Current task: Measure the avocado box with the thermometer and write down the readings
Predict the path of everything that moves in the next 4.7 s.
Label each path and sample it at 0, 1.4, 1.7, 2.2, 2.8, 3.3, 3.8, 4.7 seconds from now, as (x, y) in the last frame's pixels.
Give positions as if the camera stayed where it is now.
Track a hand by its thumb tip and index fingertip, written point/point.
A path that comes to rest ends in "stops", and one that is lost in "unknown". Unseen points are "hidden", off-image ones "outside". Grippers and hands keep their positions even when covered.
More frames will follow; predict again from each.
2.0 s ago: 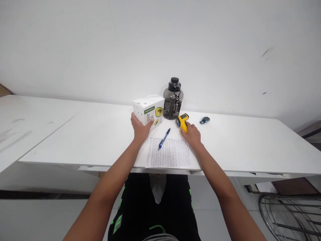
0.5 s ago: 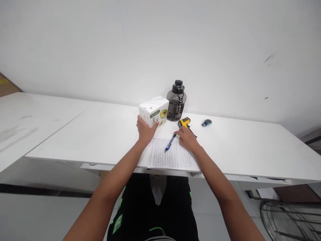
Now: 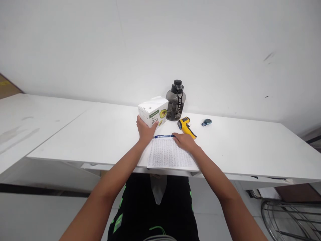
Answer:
blue pen: (165, 137) (186, 134) (185, 135) (185, 134) (185, 134) (185, 134) (192, 131) (182, 139)
right hand: (174, 138)/(173, 136) (175, 132)/(179, 139) (176, 133)/(180, 139) (176, 134)/(181, 139) (176, 133)/(181, 139) (177, 133)/(183, 138) (183, 125)/(180, 133) (186, 130)/(180, 124)

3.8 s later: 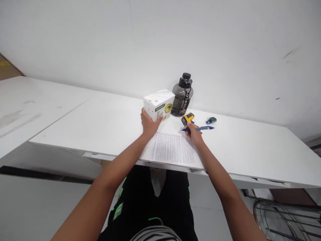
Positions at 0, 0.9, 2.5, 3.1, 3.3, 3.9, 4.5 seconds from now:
white avocado box: (160, 106) (159, 107) hidden (164, 110) (164, 110) stops
yellow infrared thermometer: (189, 120) (189, 120) (191, 119) (181, 122) stops
blue pen: (198, 129) (186, 135) (170, 137) stops
right hand: (188, 121)/(184, 129) (190, 126)/(185, 121) (188, 125)/(194, 121) (183, 132)/(180, 123) stops

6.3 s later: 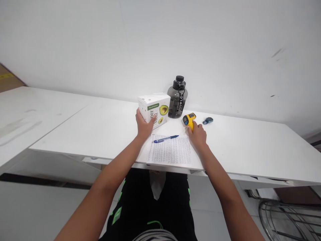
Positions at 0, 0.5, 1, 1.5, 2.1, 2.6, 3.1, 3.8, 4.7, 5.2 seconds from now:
blue pen: (166, 139) (166, 139) (169, 137) (170, 130) (191, 134) (189, 134) (188, 133) (188, 133) (188, 133) (191, 132)
right hand: (189, 127)/(193, 121) (188, 128)/(193, 123) (187, 128)/(192, 123) (175, 133)/(171, 127) (180, 128)/(178, 133) (178, 131)/(180, 137) stops

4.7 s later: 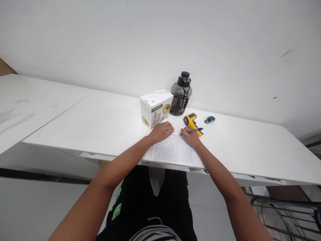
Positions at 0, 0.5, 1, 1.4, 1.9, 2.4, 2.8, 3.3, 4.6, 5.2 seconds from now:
blue pen: (192, 132) (194, 131) (193, 133) (193, 133) (193, 133) (189, 135) (178, 130) (181, 127) (180, 137) (179, 140)
right hand: (182, 129)/(185, 135) (182, 128)/(184, 135) (183, 126)/(180, 128) (182, 126)/(180, 129) (181, 126)/(180, 129) (179, 129)/(179, 128) (183, 129)/(185, 122) (189, 122)/(191, 120) (181, 128)/(181, 125) (177, 132)/(177, 129)

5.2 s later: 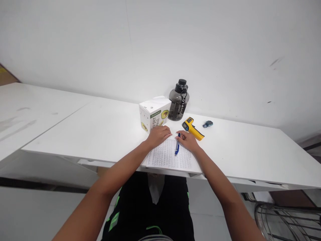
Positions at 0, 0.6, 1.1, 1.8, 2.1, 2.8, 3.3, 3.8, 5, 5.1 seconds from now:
white avocado box: (154, 114) (154, 114) (154, 114) (155, 111) (155, 112) (159, 117) (161, 119) (162, 119) (154, 116) (154, 116)
yellow infrared thermometer: (192, 127) (192, 127) (192, 127) (189, 127) (189, 127) (179, 130) (179, 130) (178, 129) (202, 120) (202, 120)
blue pen: (178, 145) (173, 142) (171, 142) stops
left hand: (172, 134)/(170, 134) (172, 134)/(172, 132) (173, 135)/(172, 139) (160, 121)/(139, 109) (159, 121)/(139, 109) (157, 119)/(144, 110) (158, 120)/(149, 110) (159, 120)/(149, 110) (155, 116)/(140, 109) (155, 116)/(140, 109)
right hand: (176, 137)/(176, 134) (179, 134)/(176, 129) (182, 132)/(178, 129) (187, 132)/(195, 128) (187, 133)/(194, 129) (177, 138)/(177, 128) (178, 140)/(176, 129) (177, 140)/(176, 129) (195, 124)/(194, 123) (195, 124)/(194, 123)

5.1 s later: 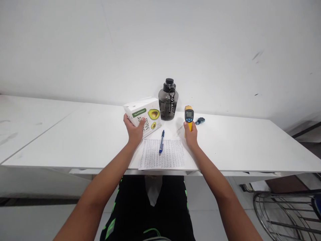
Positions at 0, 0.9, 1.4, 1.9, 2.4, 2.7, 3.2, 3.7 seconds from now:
yellow infrared thermometer: (189, 117) (187, 117) (185, 118) (183, 124) stops
blue pen: (161, 143) (161, 143) (161, 143) (161, 143) (161, 143) (170, 142) (168, 143) (184, 122)
left hand: (144, 118)/(129, 111) (144, 118)/(128, 112) (145, 118)/(128, 111) (147, 120)/(127, 110) (148, 121)/(128, 112) (148, 120)/(128, 111) (144, 118)/(124, 109) (167, 141)/(167, 137)
right hand: (185, 122)/(185, 121) (184, 122)/(183, 122) (182, 124)/(186, 119) (180, 129)/(184, 123) (172, 136)/(165, 131) (177, 135)/(170, 134) (175, 136)/(171, 135) (179, 127)/(180, 125)

